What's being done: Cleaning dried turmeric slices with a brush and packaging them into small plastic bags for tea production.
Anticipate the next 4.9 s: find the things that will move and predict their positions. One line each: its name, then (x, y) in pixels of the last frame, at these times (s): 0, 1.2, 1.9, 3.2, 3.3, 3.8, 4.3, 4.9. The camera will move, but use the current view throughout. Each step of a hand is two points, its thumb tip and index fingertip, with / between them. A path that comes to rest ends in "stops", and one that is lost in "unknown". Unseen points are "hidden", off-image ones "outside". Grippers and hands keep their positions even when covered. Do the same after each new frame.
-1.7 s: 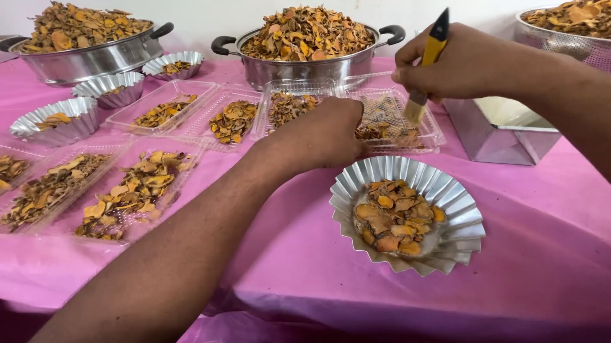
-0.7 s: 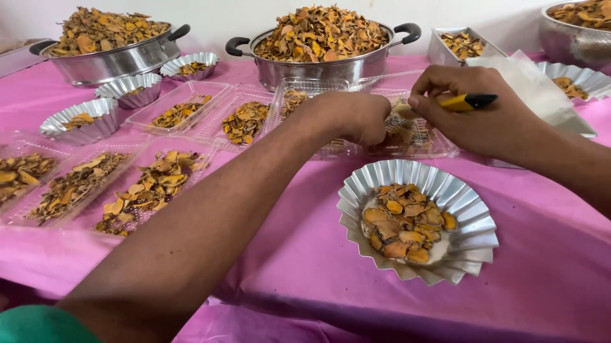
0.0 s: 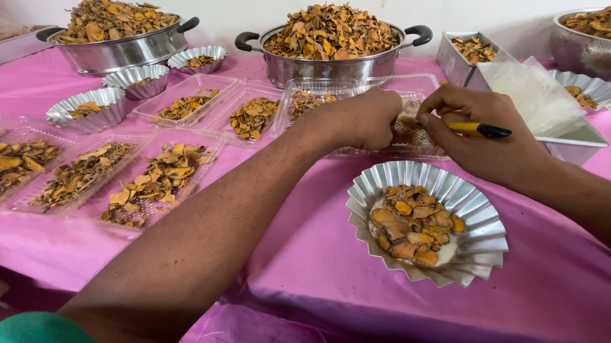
yellow-handled paintbrush: (451, 127) (456, 130) (458, 129) (468, 113) (488, 92) (480, 116) (503, 99) (509, 89)
left hand: (375, 132)/(385, 131) (380, 133)/(381, 141) (373, 131)/(380, 131) (401, 111)/(389, 114) (403, 108)/(396, 105) (400, 117)/(399, 121) (399, 117)/(400, 122) (406, 108)/(402, 112)
right hand: (424, 117)/(422, 122) (427, 117)/(424, 125) (429, 114)/(426, 126) (445, 111)/(431, 108) (460, 74)/(452, 69) (444, 112)/(433, 103) (470, 88)/(454, 89) (467, 80)/(460, 86)

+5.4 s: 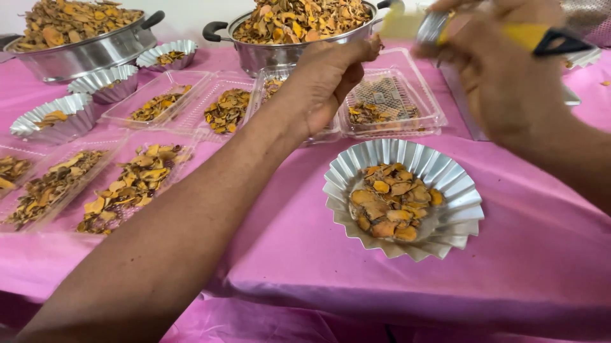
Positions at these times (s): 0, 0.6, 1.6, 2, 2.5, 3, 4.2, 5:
yellow-handled paintbrush: (485, 33) (495, 30) (477, 47) (471, 65) (466, 59) (422, 98) (430, 93) (437, 90)
small dried turmeric slice: (376, 43) (373, 50) (374, 46) (374, 50) (386, 168) stops
left hand: (377, 54)/(369, 48) (372, 53)/(373, 48) (375, 56)/(370, 56) (376, 62)/(373, 70) (393, 140)/(393, 150) (348, 111)/(350, 117) (360, 118)/(362, 124) (348, 111)/(354, 110)
right hand: (463, 32)/(468, 61) (462, 21)/(471, 29) (434, 39)/(431, 37) (435, 68)/(423, 71) (432, 63)/(422, 57) (396, 106)/(389, 93) (399, 100)/(392, 101) (409, 91)/(402, 92)

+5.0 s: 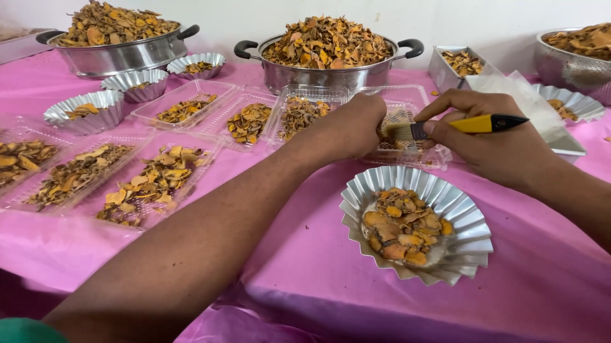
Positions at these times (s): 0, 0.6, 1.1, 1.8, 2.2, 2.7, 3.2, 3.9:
yellow-handled paintbrush: (453, 127) (458, 127) (471, 106) (492, 101) (504, 94) (491, 109) (504, 92) (469, 114)
thin dried turmeric slice: hidden (378, 112) (382, 94) (404, 100) (401, 92) (395, 82) hidden hidden
left hand: (367, 137)/(372, 136) (369, 125)/(388, 123) (385, 103)/(389, 97) (403, 88)/(401, 92) (399, 81)/(396, 82) (393, 84)/(393, 82) (401, 102)/(385, 109) (403, 141)/(378, 153)
right hand: (427, 125)/(420, 125) (434, 124)/(425, 126) (450, 100)/(438, 96) (465, 99)/(448, 101) (476, 86)/(459, 83) (479, 89)/(458, 84) (478, 87)/(468, 80) (444, 113)/(438, 107)

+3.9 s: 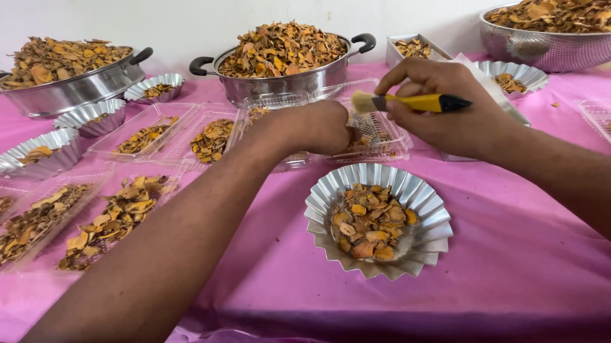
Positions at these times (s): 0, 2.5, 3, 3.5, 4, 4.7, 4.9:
yellow-handled paintbrush: (411, 103) (411, 35) (404, 95) (399, 116) (405, 107) (389, 115) (389, 115)
left hand: (357, 137)/(335, 152) (325, 144)/(320, 142) (324, 144)/(317, 141) (319, 150)/(329, 145) (317, 140)/(326, 145) (320, 144)/(315, 146) (309, 145)/(314, 150)
right hand: (387, 105)/(381, 100) (405, 35)/(389, 37) (386, 106)/(375, 111) (387, 124)/(382, 132) (387, 112)/(377, 116) (368, 122)/(365, 120) (365, 120)/(361, 121)

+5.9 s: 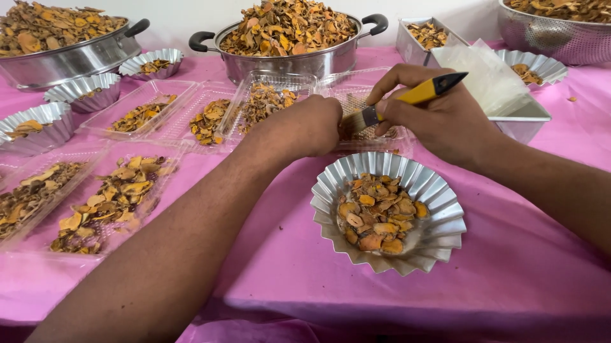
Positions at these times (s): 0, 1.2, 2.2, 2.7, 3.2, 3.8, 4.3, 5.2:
yellow-handled paintbrush: (401, 101) (424, 89) (436, 80) (448, 61) (435, 86) (444, 79) (461, 56) (440, 71)
pinch of dried turmeric slices: hidden (351, 126) (353, 103) (352, 84) (351, 82) (356, 89) stops
left hand: (317, 137)/(328, 141) (326, 134)/(335, 132) (360, 94)/(358, 116) (350, 87)/(356, 91) (351, 79)/(355, 88) (355, 87)/(366, 99) (366, 86)/(368, 110) (362, 89)/(360, 107)
right hand: (378, 106)/(372, 107) (399, 97)/(393, 96) (413, 86)/(406, 86) (425, 67)/(416, 41) (406, 87)/(399, 88) (418, 81)/(411, 80) (434, 46)/(434, 43) (416, 68)/(408, 67)

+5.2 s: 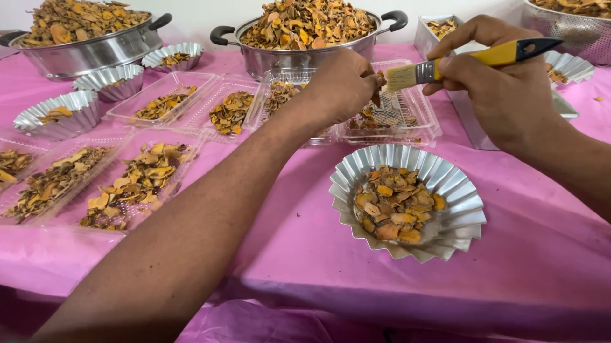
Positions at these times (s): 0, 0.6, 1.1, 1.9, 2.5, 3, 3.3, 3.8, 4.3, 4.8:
yellow-handled paintbrush: (468, 63) (467, 64) (439, 89) (425, 100) (429, 100) (433, 96) (452, 71) (494, 45) (497, 30) (483, 45)
pinch of dried turmeric slices: (378, 88) (405, 166) (393, 183) stops
stringy dried turmeric scraps: hidden hidden hidden hidden hidden hidden (380, 90) (380, 69) (379, 71) (389, 84)
left hand: (384, 82)/(381, 100) (406, 164)/(367, 145) (358, 123)/(351, 120) (355, 135)/(373, 107) (360, 139)/(370, 120) (362, 130)/(360, 131) (387, 87)/(386, 96) (378, 54)/(375, 50) (378, 57)/(369, 52) (395, 66)/(379, 74)
right hand: (443, 59)/(434, 59) (436, 66)/(428, 62) (413, 95)/(414, 102) (405, 108)/(407, 108) (409, 109)/(406, 104) (412, 104)/(409, 101) (425, 80)/(424, 74) (461, 45)/(450, 42) (465, 23)/(459, 11) (451, 47)/(445, 37)

